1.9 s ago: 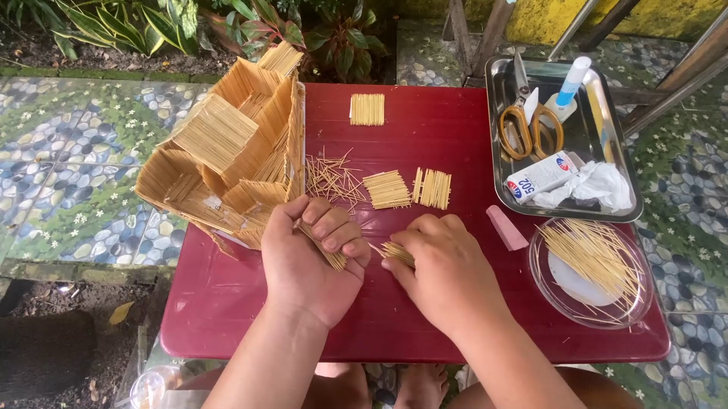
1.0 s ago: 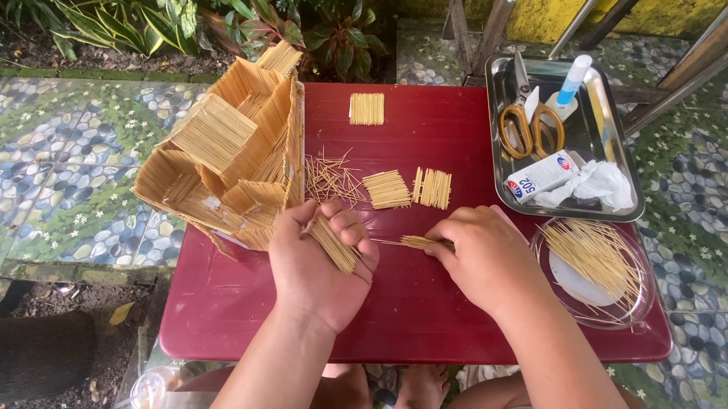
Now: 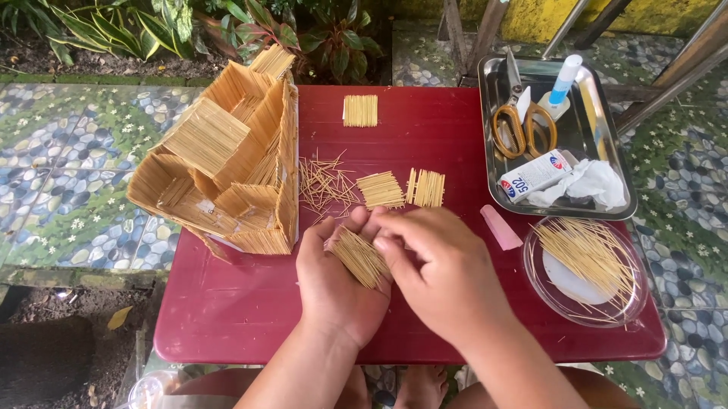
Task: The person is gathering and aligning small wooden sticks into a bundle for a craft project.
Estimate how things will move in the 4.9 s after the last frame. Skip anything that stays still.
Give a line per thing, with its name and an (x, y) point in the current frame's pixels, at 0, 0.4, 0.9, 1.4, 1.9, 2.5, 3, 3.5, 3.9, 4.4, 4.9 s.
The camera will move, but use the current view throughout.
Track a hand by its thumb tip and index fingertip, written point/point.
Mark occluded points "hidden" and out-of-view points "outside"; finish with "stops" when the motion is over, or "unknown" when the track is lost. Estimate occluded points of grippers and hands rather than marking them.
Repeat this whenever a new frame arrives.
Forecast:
bundle of wooden toothpicks: (358, 257) (354, 259) (356, 259) (339, 259) (342, 260) (358, 256) (363, 257) (352, 266) (351, 266) (355, 257) (365, 258)
left hand: (335, 221)/(358, 213) (332, 209)/(339, 227) (344, 218)/(347, 225) (313, 202)/(321, 233) (315, 207)/(328, 229) (328, 214)/(351, 221) (337, 210)/(353, 219) (329, 202)/(342, 208) (327, 203)/(340, 209) (333, 208)/(348, 216) (343, 215)/(359, 224)
right hand: (380, 242)/(374, 223) (379, 305)/(380, 207) (377, 283)/(386, 208) (403, 255)/(431, 211) (419, 246)/(422, 240) (391, 238)/(391, 230) (391, 242)/(392, 214) (412, 256)/(428, 227) (418, 245)/(417, 240) (414, 229)/(413, 227) (379, 253)/(375, 236)

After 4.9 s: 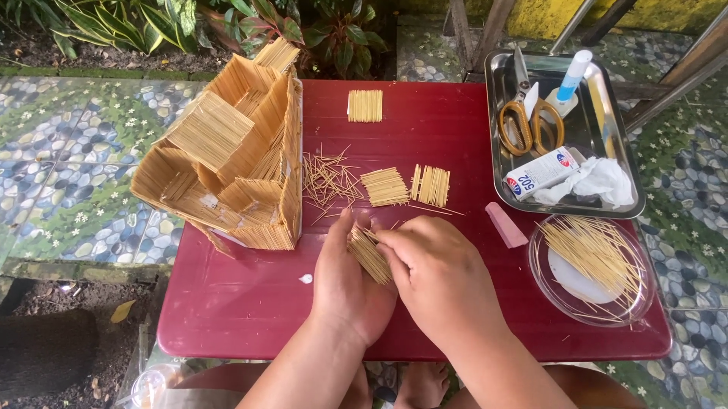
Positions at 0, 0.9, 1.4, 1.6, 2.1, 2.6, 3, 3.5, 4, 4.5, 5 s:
left hand: (347, 211)/(362, 220) (336, 204)/(347, 212) (334, 206)/(349, 214) (336, 205)/(351, 214) (362, 216)/(374, 224) (352, 211)/(363, 216) (346, 211)/(363, 213) (343, 211)/(363, 212) (337, 207)/(356, 216) (343, 212)/(353, 215) (339, 214)/(354, 214)
right hand: (383, 249)/(379, 233) (430, 298)/(444, 307) (437, 286)/(442, 298) (435, 280)/(455, 290) (403, 245)/(401, 255) (403, 259)/(410, 283) (415, 265)/(413, 281) (397, 245)/(402, 256) (385, 285)/(411, 270) (391, 281)/(403, 276) (392, 256)/(392, 262)

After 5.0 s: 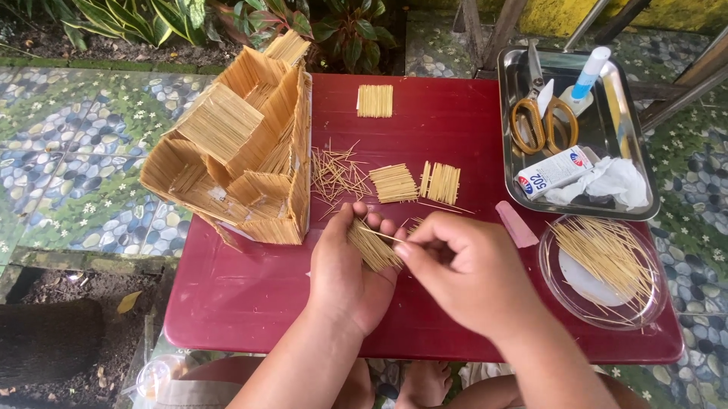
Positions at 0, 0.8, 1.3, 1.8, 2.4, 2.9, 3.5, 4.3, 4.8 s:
bundle of wooden toothpicks: (374, 245) (375, 247) (372, 248) (358, 243) (353, 248) (350, 246) (358, 241) (375, 250) (361, 256)
small bunch of loose toothpicks: (416, 225) (416, 225) (422, 231) (425, 235) (418, 228) (422, 234) (420, 230) (425, 233) (428, 235)
left hand: (347, 209)/(363, 209) (354, 198)/(371, 205) (346, 192)/(365, 208) (347, 187)/(365, 208) (338, 189)/(353, 204) (337, 191)/(350, 204) (330, 197)/(357, 209) (363, 209)/(373, 222) (342, 195)/(353, 209)
right hand: (401, 252)/(401, 258) (385, 283)/(412, 270) (382, 288)/(408, 264) (435, 243)/(435, 237) (427, 259)/(415, 256) (423, 240)/(430, 234) (434, 231)/(438, 224) (389, 260)/(378, 227) (442, 243)/(450, 218)

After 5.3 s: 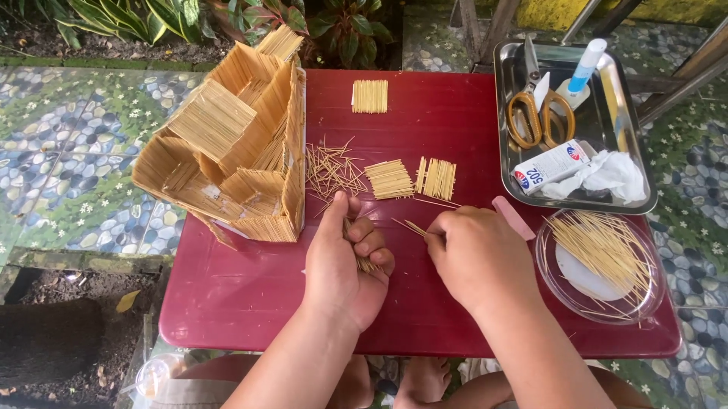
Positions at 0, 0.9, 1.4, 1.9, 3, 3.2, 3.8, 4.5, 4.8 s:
right hand: (428, 239)/(429, 240) (394, 237)/(400, 242) (437, 237)/(438, 232) (433, 244)/(436, 254) (431, 239)/(431, 246) (428, 247)/(433, 257) (429, 238)/(432, 248) (432, 247)/(432, 259) (426, 235)/(434, 253)

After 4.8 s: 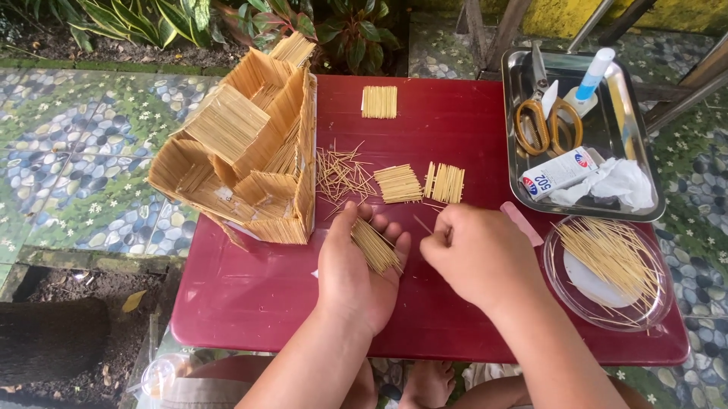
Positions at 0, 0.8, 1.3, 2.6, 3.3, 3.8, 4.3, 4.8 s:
left hand: (347, 208)/(365, 212) (358, 209)/(373, 214) (356, 209)/(373, 214) (354, 210)/(375, 214) (361, 212)/(387, 208) stops
right hand: (435, 238)/(443, 256) (460, 224)/(460, 224) (459, 236)/(459, 243) (450, 239)/(452, 250) (470, 211)/(461, 205) (462, 220)/(458, 213) (467, 221)/(464, 215) (462, 235)/(463, 239)

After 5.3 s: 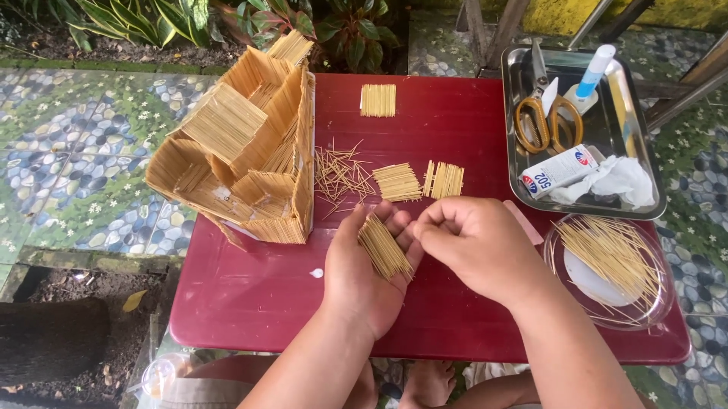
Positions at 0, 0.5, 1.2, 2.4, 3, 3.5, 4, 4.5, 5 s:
bundle of wooden toothpicks: (383, 247) (385, 246) (388, 249) (381, 242) (371, 226) (384, 225) (398, 218) (395, 224) (382, 222)
left hand: (358, 208)/(386, 204) (359, 209)/(387, 206) (366, 205)/(391, 210) (381, 204)/(393, 195) (387, 209)/(398, 201) (399, 202)/(426, 222) (415, 220)/(431, 211) (404, 220)/(429, 207) (383, 211)/(398, 212)
right hand: (416, 237)/(415, 244) (461, 229)/(462, 234) (416, 246)/(420, 254) (381, 248)/(392, 267) (395, 259)/(394, 283) (396, 246)/(394, 272) (412, 235)/(424, 269) (407, 241)/(412, 254) (412, 245)/(423, 210)

